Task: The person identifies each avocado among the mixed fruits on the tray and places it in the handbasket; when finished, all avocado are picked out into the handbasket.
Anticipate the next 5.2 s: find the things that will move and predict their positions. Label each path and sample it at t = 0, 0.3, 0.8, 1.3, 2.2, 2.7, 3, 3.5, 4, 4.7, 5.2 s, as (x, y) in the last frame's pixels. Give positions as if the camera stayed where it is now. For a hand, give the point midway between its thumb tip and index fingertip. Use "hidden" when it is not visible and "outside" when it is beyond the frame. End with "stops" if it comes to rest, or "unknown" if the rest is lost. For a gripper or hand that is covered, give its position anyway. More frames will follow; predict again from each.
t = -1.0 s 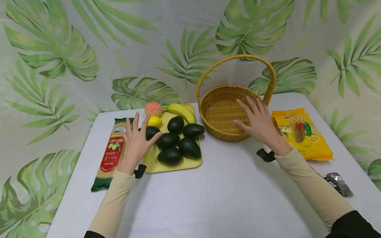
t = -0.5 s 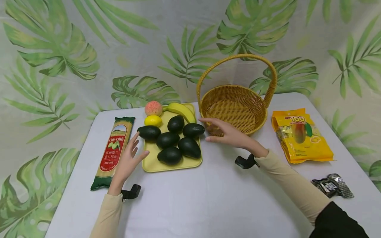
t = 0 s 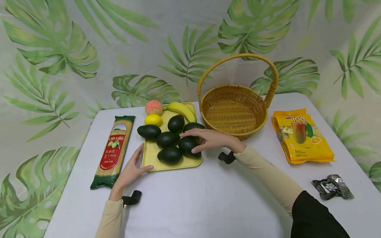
dark green avocado: (189, 147) (189, 148) (194, 138) (225, 102) (219, 103) (231, 103) (227, 104) stops
dark green avocado: (193, 129) (193, 129) (193, 129) (193, 129) (193, 129) (193, 129) (193, 129) (193, 129) (193, 140) (229, 105) (245, 101)
right hand: (189, 144) (186, 148) (196, 138) (226, 98) (223, 99) (227, 97) (216, 108) (193, 135) (192, 142) (228, 103) (242, 98)

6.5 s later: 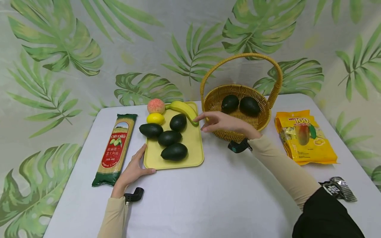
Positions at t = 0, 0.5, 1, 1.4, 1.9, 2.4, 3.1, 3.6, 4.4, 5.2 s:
dark green avocado: (174, 152) (174, 152) (177, 153) (194, 137) (224, 111) (223, 111) (221, 117) stops
dark green avocado: (170, 138) (170, 138) (170, 138) (170, 138) (170, 138) (170, 138) (170, 138) (170, 138) (169, 138) (194, 127)
right hand: (201, 126) (178, 150) (179, 155) (197, 137) (227, 108) (224, 107) (223, 111) (191, 123) (169, 142) (194, 124)

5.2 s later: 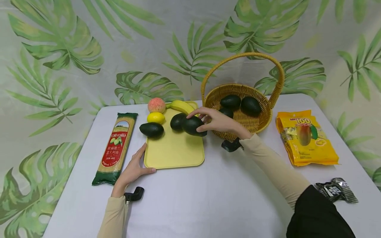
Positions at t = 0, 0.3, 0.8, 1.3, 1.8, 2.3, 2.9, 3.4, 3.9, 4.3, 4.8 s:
dark green avocado: (195, 126) (229, 114) (249, 112) (245, 117) stops
dark green avocado: (178, 122) (178, 122) (178, 122) (178, 122) (178, 122) (178, 122) (178, 123) (180, 121) (213, 115) (237, 122) (236, 125)
right hand: (195, 123) (231, 110) (248, 109) (246, 112) (219, 112) (186, 117) (177, 121) (179, 119) (212, 113) (235, 120) (234, 122)

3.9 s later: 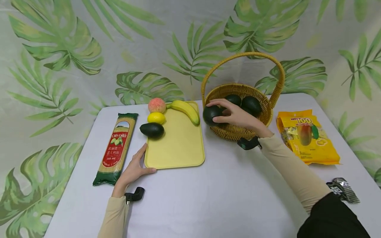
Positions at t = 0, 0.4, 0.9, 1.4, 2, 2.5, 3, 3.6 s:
dark green avocado: (213, 115) (237, 122) (237, 124) stops
dark green avocado: (152, 130) (152, 130) (152, 130) (152, 130) (152, 130) (151, 130) (155, 129) (230, 109)
right hand: (213, 113) (235, 120) (234, 122) (210, 117) (167, 124) (153, 129) (157, 127) (228, 108)

